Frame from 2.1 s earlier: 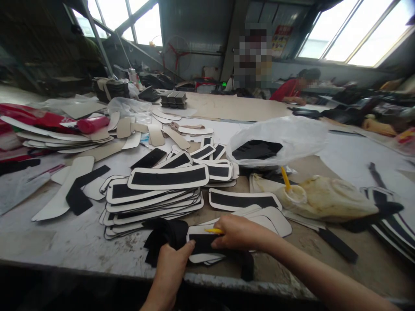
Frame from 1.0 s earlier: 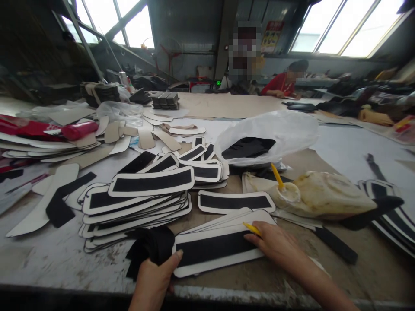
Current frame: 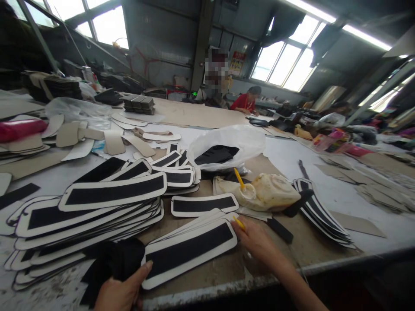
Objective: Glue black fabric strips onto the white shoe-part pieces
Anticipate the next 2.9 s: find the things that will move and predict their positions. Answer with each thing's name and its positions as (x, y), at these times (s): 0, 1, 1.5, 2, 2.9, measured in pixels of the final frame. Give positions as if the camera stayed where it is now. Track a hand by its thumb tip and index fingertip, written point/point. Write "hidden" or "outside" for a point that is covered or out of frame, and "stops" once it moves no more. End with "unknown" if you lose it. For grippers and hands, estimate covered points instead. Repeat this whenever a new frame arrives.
yellow-handled glue brush: (241, 225) (229, 215) (186, 170) (237, 234) (198, 241)
bundle of black fabric strips: (117, 262) hidden hidden (108, 267) hidden
white shoe-part piece: (189, 250) (168, 245) (110, 199) stops
black fabric strip: (189, 250) (167, 243) (110, 199) stops
right hand: (234, 222)/(234, 229) (211, 216)/(218, 231) (170, 170)/(180, 182) (230, 211)/(217, 228) (192, 225)/(194, 237)

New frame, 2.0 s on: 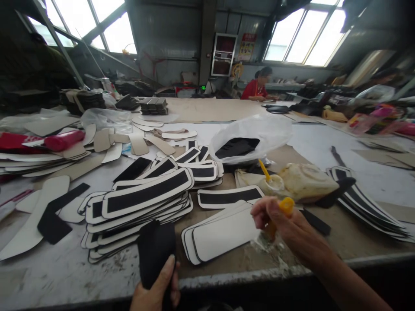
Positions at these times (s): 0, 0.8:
yellow-handled glue brush: (276, 221) (233, 229)
right hand: (267, 200)/(251, 216) (225, 214)/(228, 226)

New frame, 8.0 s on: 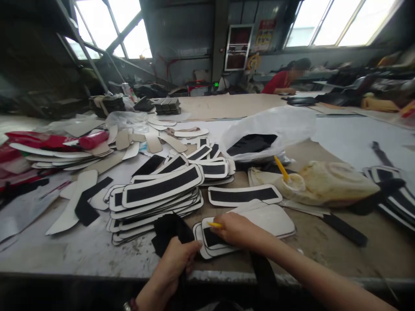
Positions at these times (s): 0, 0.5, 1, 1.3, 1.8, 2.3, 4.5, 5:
yellow-handled glue brush: (217, 225) (215, 229) (212, 232) (219, 228) (213, 227) (212, 227) (270, 209) (289, 206)
black fabric strip: (246, 244) (232, 245) (218, 247) (241, 247) (239, 243) (238, 243) (233, 233) (236, 233)

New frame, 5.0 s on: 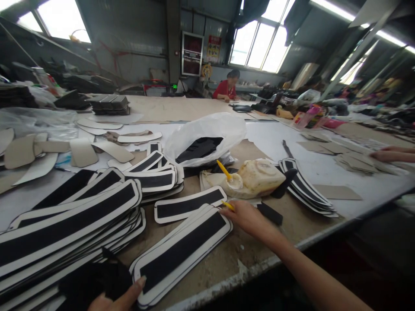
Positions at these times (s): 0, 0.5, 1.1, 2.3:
yellow-handled glue brush: (230, 207) (224, 219) (242, 226) (251, 253)
bundle of black fabric strips: hidden hidden (67, 303) outside
white shoe-part piece: (184, 254) (179, 256) (169, 266) (173, 298)
black fabric strip: (184, 252) (182, 251) (185, 247) (180, 272)
right hand: (222, 209)/(229, 215) (224, 218)/(226, 222) (219, 221)/(232, 228) (233, 225)/(236, 244)

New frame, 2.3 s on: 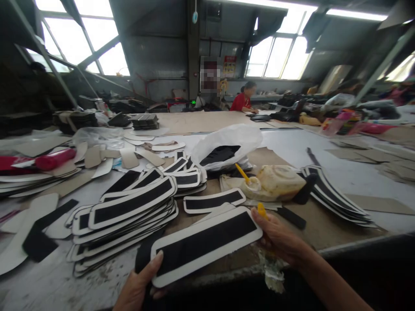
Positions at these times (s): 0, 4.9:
yellow-handled glue brush: (266, 233) (262, 173)
white shoe-part piece: (207, 245) (115, 201)
black fabric strip: (207, 244) (115, 201)
right hand: (250, 210)/(254, 228) (253, 176)/(255, 176)

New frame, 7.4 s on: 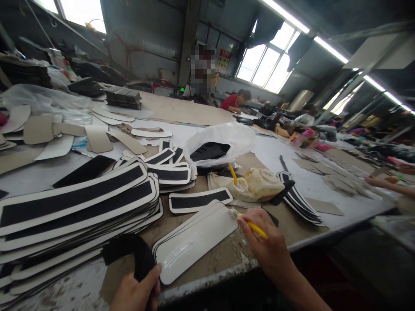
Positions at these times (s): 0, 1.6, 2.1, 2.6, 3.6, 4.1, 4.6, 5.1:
yellow-handled glue brush: (250, 225) hidden hidden (197, 304) (182, 242) (178, 240) (179, 234) (181, 237)
bundle of black fabric strips: (132, 253) (105, 272) hidden hidden (127, 256) (128, 252) stops
black fabric strip: hidden hidden hidden (167, 263) (201, 255) stops
left hand: (165, 260)/(157, 295) (124, 271)/(130, 283) unknown

